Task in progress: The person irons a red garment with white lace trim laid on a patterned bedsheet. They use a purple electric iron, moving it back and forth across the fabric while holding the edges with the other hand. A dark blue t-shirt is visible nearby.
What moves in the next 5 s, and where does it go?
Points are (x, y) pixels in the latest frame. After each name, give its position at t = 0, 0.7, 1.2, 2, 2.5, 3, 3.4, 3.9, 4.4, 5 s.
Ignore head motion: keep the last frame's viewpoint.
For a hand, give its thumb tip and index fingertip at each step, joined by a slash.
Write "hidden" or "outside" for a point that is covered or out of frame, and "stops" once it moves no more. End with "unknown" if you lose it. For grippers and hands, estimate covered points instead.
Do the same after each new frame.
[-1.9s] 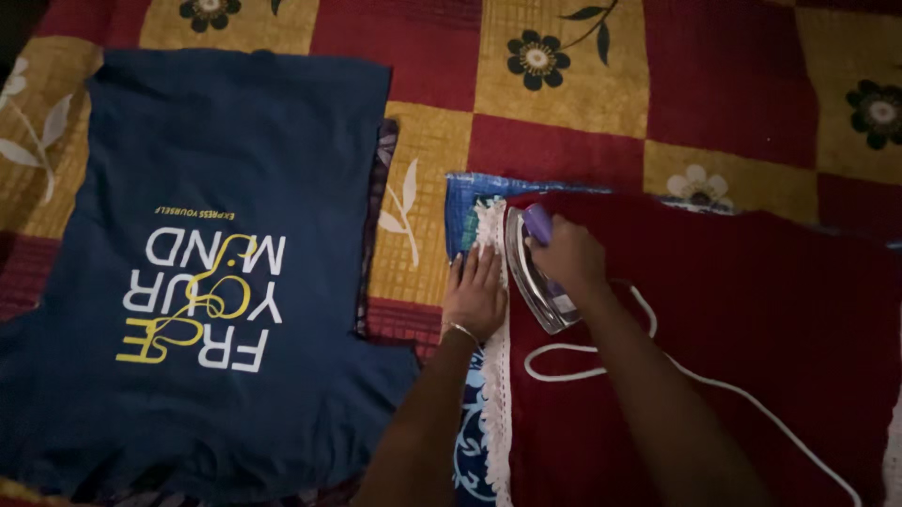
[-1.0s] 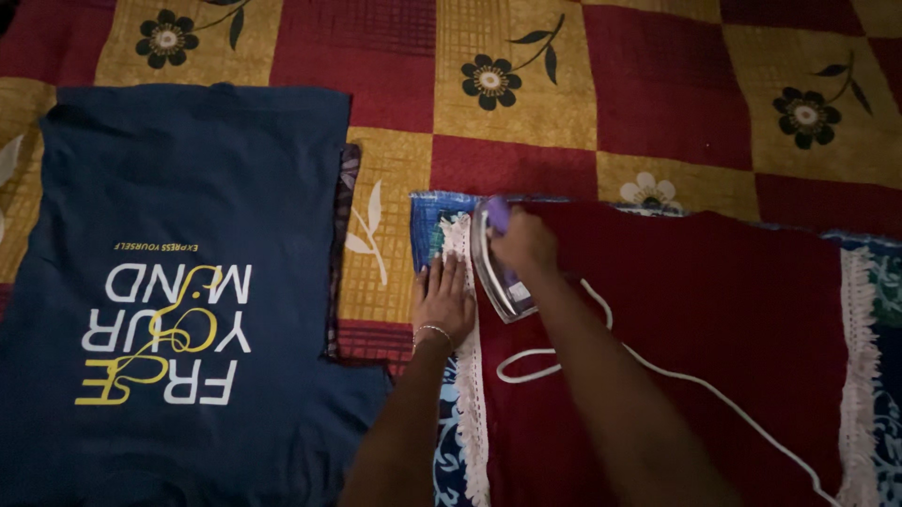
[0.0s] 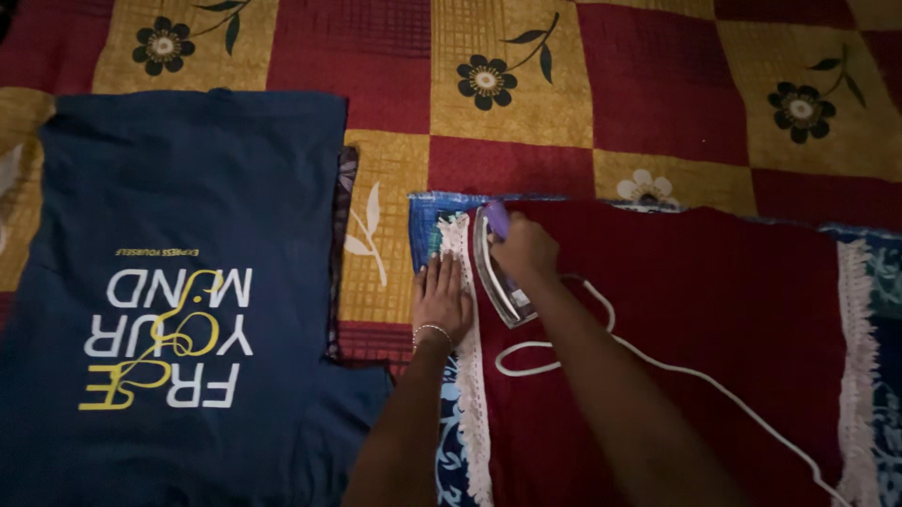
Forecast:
purple electric iron: (509, 266) (506, 280) (508, 264) (506, 285) (511, 279) (532, 263) (515, 271) (560, 270) (526, 277) (525, 267)
left hand: (464, 294)/(454, 257) (464, 294)/(453, 258) (462, 293)/(451, 256) (461, 293)/(451, 258) (461, 293)/(452, 257) (462, 293)/(454, 256) (470, 282)/(465, 242) (474, 275)/(464, 236) (471, 271)/(459, 235) (479, 275)/(474, 240)
right hand: (493, 238)/(511, 228) (488, 252)/(509, 243) (492, 234)/(512, 228) (488, 260)/(505, 250) (494, 255)/(513, 243) (523, 230)/(544, 226) (497, 245)/(512, 233) (555, 233)/(578, 232) (508, 252)/(527, 240) (512, 234)/(536, 230)

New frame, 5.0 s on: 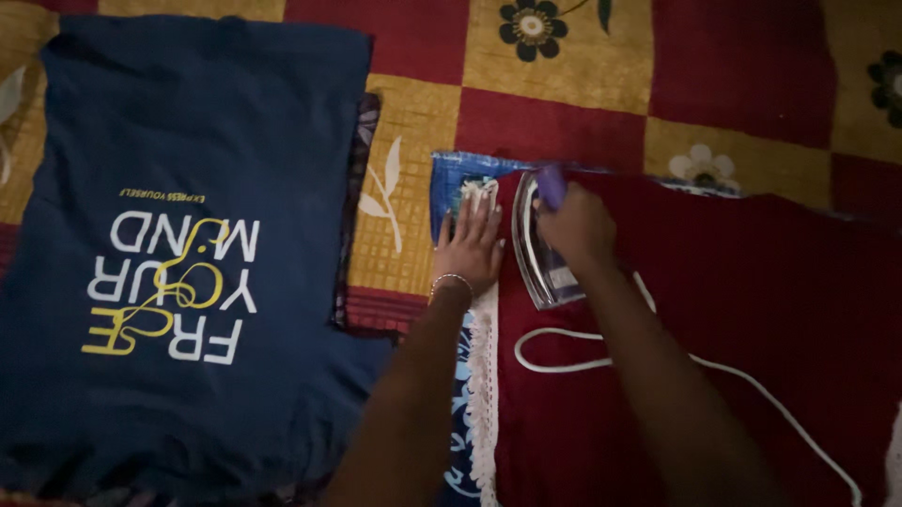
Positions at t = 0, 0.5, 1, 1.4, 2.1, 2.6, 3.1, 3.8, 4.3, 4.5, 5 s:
purple electric iron: (548, 239) (575, 227) (597, 219) (619, 245) (628, 236) (625, 255) (624, 257) (650, 250) (600, 253) (591, 237) (589, 260)
left hand: (499, 245)/(496, 207) (497, 239)/(495, 207) (532, 232)/(520, 194) (530, 226)/(513, 189) (536, 239)/(519, 200) (541, 232)/(517, 198) (541, 229)/(520, 198) (542, 226)/(521, 198) (528, 227)/(506, 196) (527, 228)/(504, 199) (499, 228)/(496, 193)
right hand: (537, 203)/(564, 201) (572, 185)/(598, 189) (601, 174)/(626, 180) (618, 201)/(651, 208) (627, 193)/(654, 199) (617, 215)/(642, 217) (614, 222)/(639, 222) (642, 211)/(669, 209) (578, 214)/(601, 214) (574, 202)/(593, 202) (570, 226)/(596, 225)

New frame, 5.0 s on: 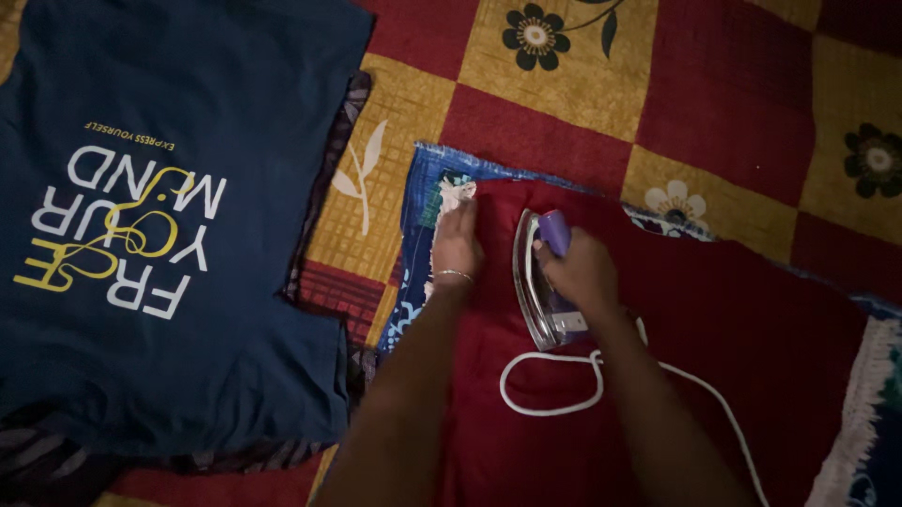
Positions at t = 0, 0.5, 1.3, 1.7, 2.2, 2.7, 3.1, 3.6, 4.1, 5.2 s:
purple electric iron: (550, 280) (528, 267) (504, 236) (518, 250) (514, 258) (546, 280) (540, 256) (568, 252) (586, 249) (569, 262)
left hand: (470, 233)/(472, 198) (461, 218)/(458, 186) (463, 217)/(452, 190) (466, 224)/(461, 189) (466, 222)/(452, 190) (477, 220)/(458, 187) (494, 236)/(488, 200) (497, 239)/(494, 202) (496, 240)/(486, 200) (495, 245)/(484, 204)
right hand: (537, 243)/(563, 246) (512, 232)/(535, 226) (488, 200)/(515, 194) (502, 211)/(528, 206) (493, 225)/(522, 217) (535, 239)/(564, 242) (529, 218)/(555, 221) (561, 211)/(587, 216) (580, 209)/(605, 217) (561, 223)/(584, 227)

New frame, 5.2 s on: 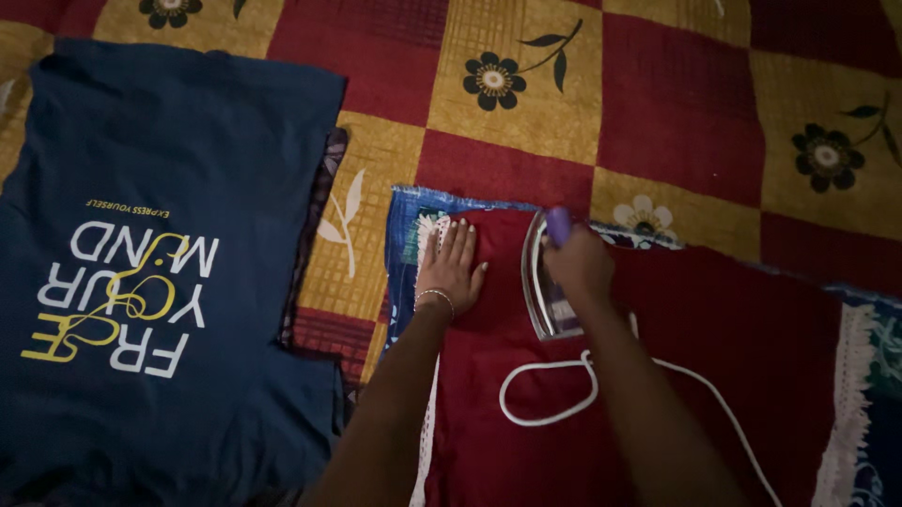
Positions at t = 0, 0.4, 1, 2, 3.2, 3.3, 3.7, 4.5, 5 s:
purple electric iron: (555, 276) (552, 311) (560, 312) (601, 296) (531, 367) (525, 374) (525, 419) (509, 399) (522, 420)
left hand: (482, 264)/(469, 226) (488, 273)/(471, 231) (494, 276)/(481, 236) (486, 301)/(469, 264) (451, 395)/(437, 363) (449, 393)/(437, 361) (444, 395)/(431, 363) (439, 399)/(433, 365) (443, 403)/(436, 367)
right hand: (544, 238)/(567, 240) (538, 276)/(563, 276) (545, 276)/(572, 277) (596, 260)/(623, 262) (516, 331)/(539, 337) (510, 338)/(530, 341) (511, 389)/(538, 387) (492, 366)/(518, 360) (506, 382)/(534, 382)

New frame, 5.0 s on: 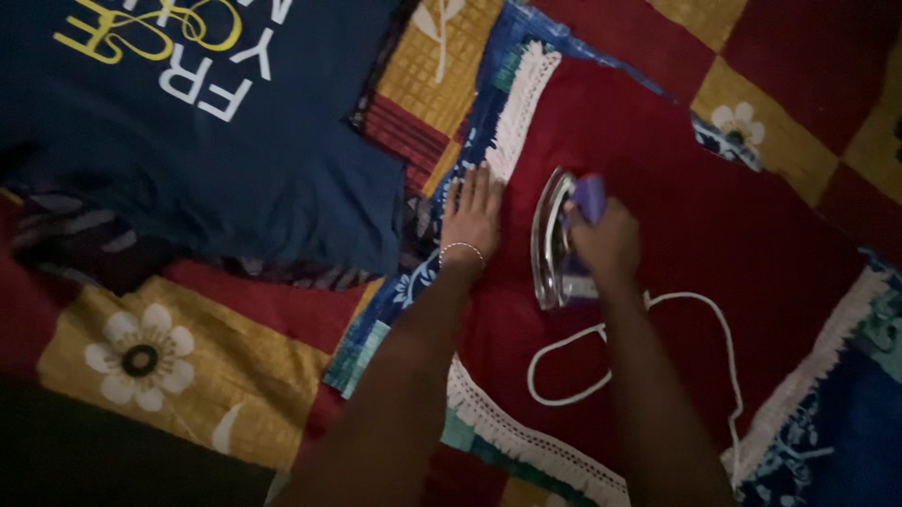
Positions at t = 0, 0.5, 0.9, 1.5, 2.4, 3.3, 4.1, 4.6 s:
purple electric iron: (567, 244) (537, 258) (545, 227) (530, 277) (510, 368) (513, 297) (513, 303) (515, 281)
left hand: (490, 210)/(496, 175) (495, 211)/(495, 180) (488, 213)/(499, 177) (477, 282)/(481, 246) (453, 328)/(455, 298) (464, 331)/(465, 290) (467, 318)/(469, 278) (470, 309)/(468, 273)
right hand: (569, 204)/(590, 215) (539, 219)/(563, 230) (546, 192)/(565, 208) (530, 241)/(553, 249) (504, 334)/(531, 338) (508, 261)/(530, 268) (513, 268)/(530, 276) (517, 240)/(536, 246)

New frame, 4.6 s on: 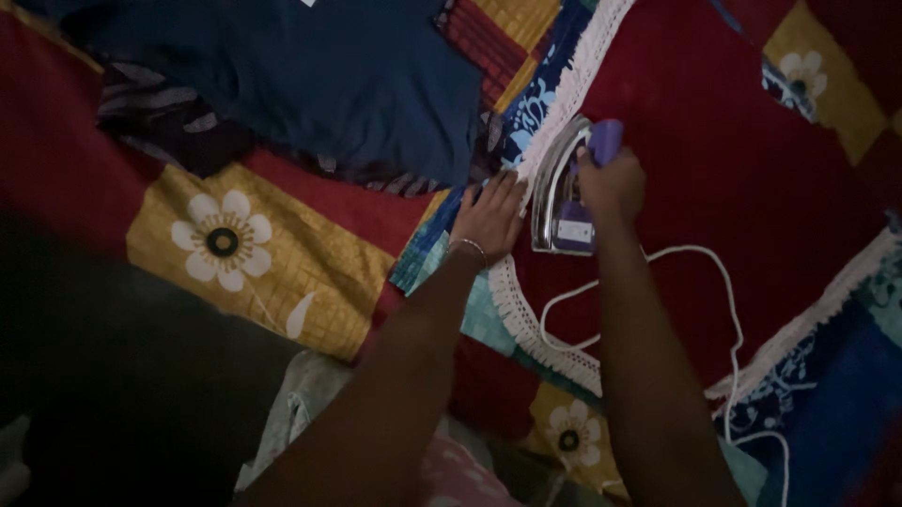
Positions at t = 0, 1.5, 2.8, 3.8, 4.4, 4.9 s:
purple electric iron: (569, 193) (558, 219) (553, 209) (548, 272) (542, 285) (537, 286)
left hand: (518, 216)/(521, 180) (507, 217)/(517, 189) (499, 210)/(508, 182) (486, 207)/(501, 196) (481, 210)/(492, 200) (476, 247)/(484, 213)
right hand: (582, 151)/(598, 160) (566, 181)/(585, 194) (557, 173)/(580, 186) (540, 249)/(562, 254) (531, 273)/(554, 264) (524, 274)/(545, 260)

